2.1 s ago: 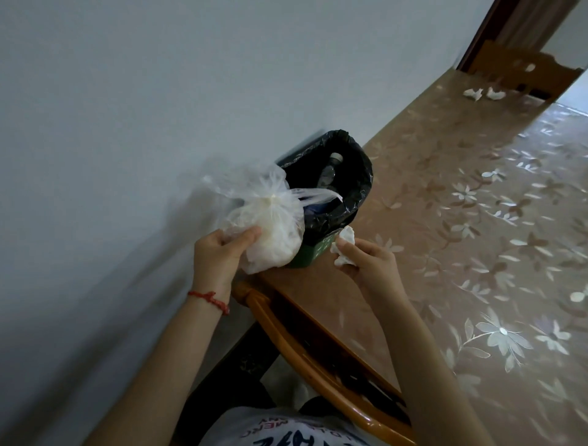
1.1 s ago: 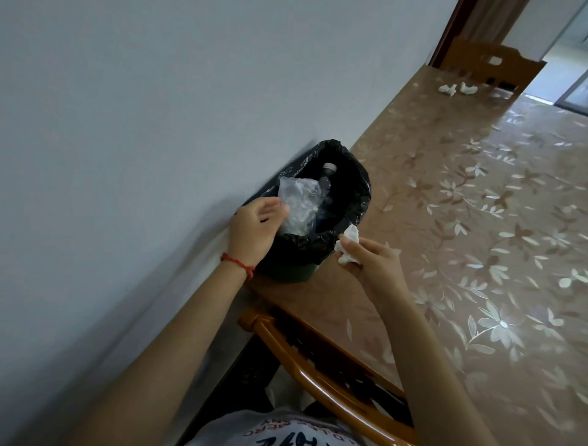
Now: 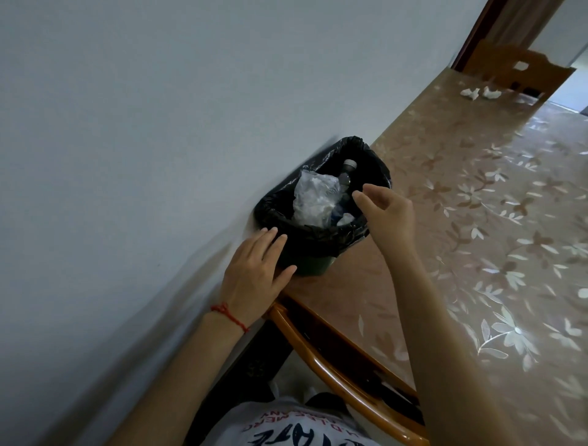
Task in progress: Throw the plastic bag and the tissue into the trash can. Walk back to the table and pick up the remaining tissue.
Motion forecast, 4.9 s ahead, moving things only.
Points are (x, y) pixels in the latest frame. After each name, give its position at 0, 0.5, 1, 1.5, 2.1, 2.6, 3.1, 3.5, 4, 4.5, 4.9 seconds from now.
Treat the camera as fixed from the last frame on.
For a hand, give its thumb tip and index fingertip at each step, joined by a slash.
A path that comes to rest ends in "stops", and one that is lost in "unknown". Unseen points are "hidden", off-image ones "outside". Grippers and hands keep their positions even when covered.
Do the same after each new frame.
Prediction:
left hand: (293, 263)/(279, 238) (326, 292)/(320, 263) (429, 346)/(421, 313) outside outside outside outside outside unknown
right hand: (355, 190)/(363, 185) (384, 285)/(403, 270) (493, 391)/(524, 384) outside outside outside outside unknown

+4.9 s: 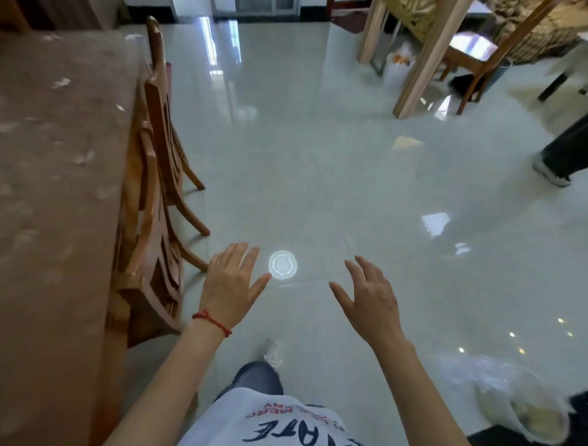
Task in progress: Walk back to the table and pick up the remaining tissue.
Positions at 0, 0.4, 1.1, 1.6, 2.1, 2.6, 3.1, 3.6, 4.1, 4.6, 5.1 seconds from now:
left hand: (271, 262)/(252, 260) (252, 171)/(238, 177) (247, 72)/(234, 81) (224, 38)/(215, 44) (206, 9)/(198, 16) outside outside outside outside outside outside
right hand: (333, 281)/(349, 266) (302, 185)/(314, 177) (286, 70)/(292, 64) (258, 33)/(264, 30) (240, 4)/(245, 2) outside outside outside outside outside outside

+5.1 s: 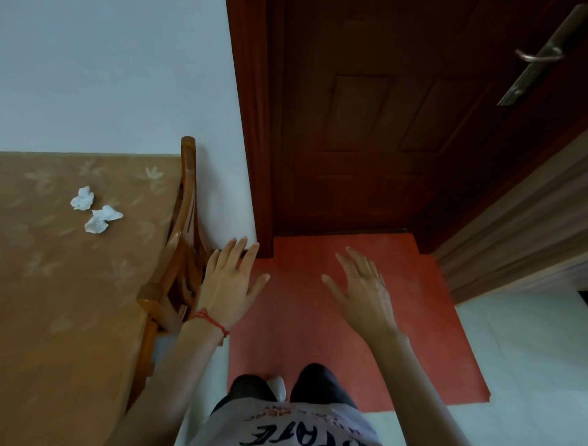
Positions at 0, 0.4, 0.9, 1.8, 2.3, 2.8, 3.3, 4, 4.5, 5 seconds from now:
crumpled white tissue: (103, 219) (103, 219) (103, 219) (103, 219) (103, 219) (103, 219) (102, 214) (100, 226) (86, 235) (89, 246)
left hand: (267, 271)/(251, 255) (257, 207)/(241, 210) (227, 160)/(208, 172) (130, 195)/(111, 213) (100, 187)/(74, 206) (95, 195)/(96, 208) (111, 200)/(95, 221) (98, 218)/(95, 226) (84, 231)/(79, 232) (87, 239)/(86, 247)
right hand: (325, 274)/(337, 249) (304, 209)/(310, 191) (263, 148)/(260, 134) (152, 163)/(140, 152) (116, 158)/(108, 152) (107, 158)/(96, 154) (110, 153)/(100, 148) (92, 166)/(83, 164) (76, 205)/(66, 195) (90, 204)/(92, 205)

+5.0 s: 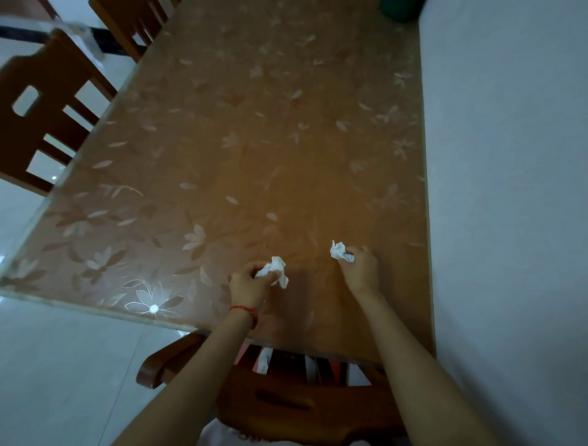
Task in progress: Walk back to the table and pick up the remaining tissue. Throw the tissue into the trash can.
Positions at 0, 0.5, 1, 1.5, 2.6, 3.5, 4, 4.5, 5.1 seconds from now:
crumpled white tissue: (275, 270) (260, 271) (195, 288) outside outside outside outside outside outside
crumpled white tissue: (341, 252) (319, 251) (250, 260) (44, 327) outside outside outside outside outside
left hand: (278, 271)/(273, 268) (263, 273)/(258, 270) (198, 288)/(191, 286) outside outside outside outside outside outside
right hand: (341, 257)/(341, 258) (314, 260)/(317, 255) (246, 270)/(248, 268) (45, 343)/(53, 332) outside outside outside outside outside

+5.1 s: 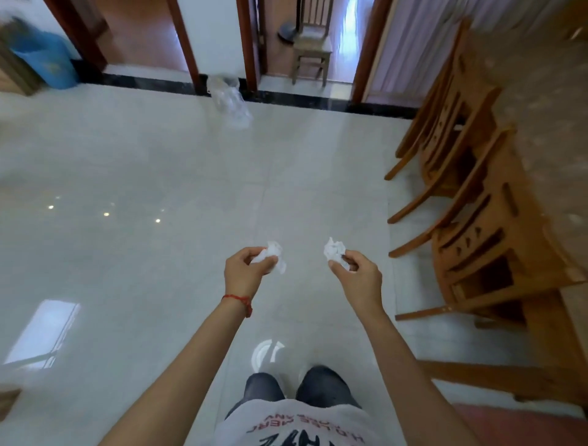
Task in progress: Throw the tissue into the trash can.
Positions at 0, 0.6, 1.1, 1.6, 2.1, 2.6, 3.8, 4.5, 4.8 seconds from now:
crumpled white tissue: (272, 255) (311, 152) (313, 76) (327, 25) outside outside outside outside outside
crumpled white tissue: (335, 251) (362, 148) (355, 75) (362, 32) outside outside outside outside outside
left hand: (274, 257)/(270, 251) (313, 153)/(309, 149) (316, 78)/(313, 74) (329, 27)/(328, 23) outside outside outside outside outside
right hand: (332, 260)/(337, 255) (359, 153)/(361, 153) (352, 79)/(355, 82) (359, 34)/(361, 38) outside outside outside outside outside

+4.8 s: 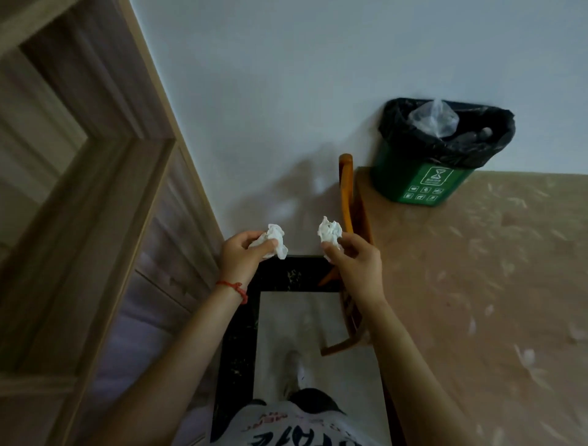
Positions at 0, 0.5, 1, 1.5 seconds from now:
crumpled white tissue: (273, 239) (316, 157) (376, 127) (411, 111)
crumpled white tissue: (330, 232) (360, 160) (412, 144) (460, 114)
left hand: (277, 240)/(273, 235) (317, 160)/(316, 152) (377, 127)/(378, 124) (412, 112)/(413, 108)
right hand: (323, 241)/(328, 240) (355, 165)/(359, 161) (404, 147)/(406, 149) (450, 117)/(451, 119)

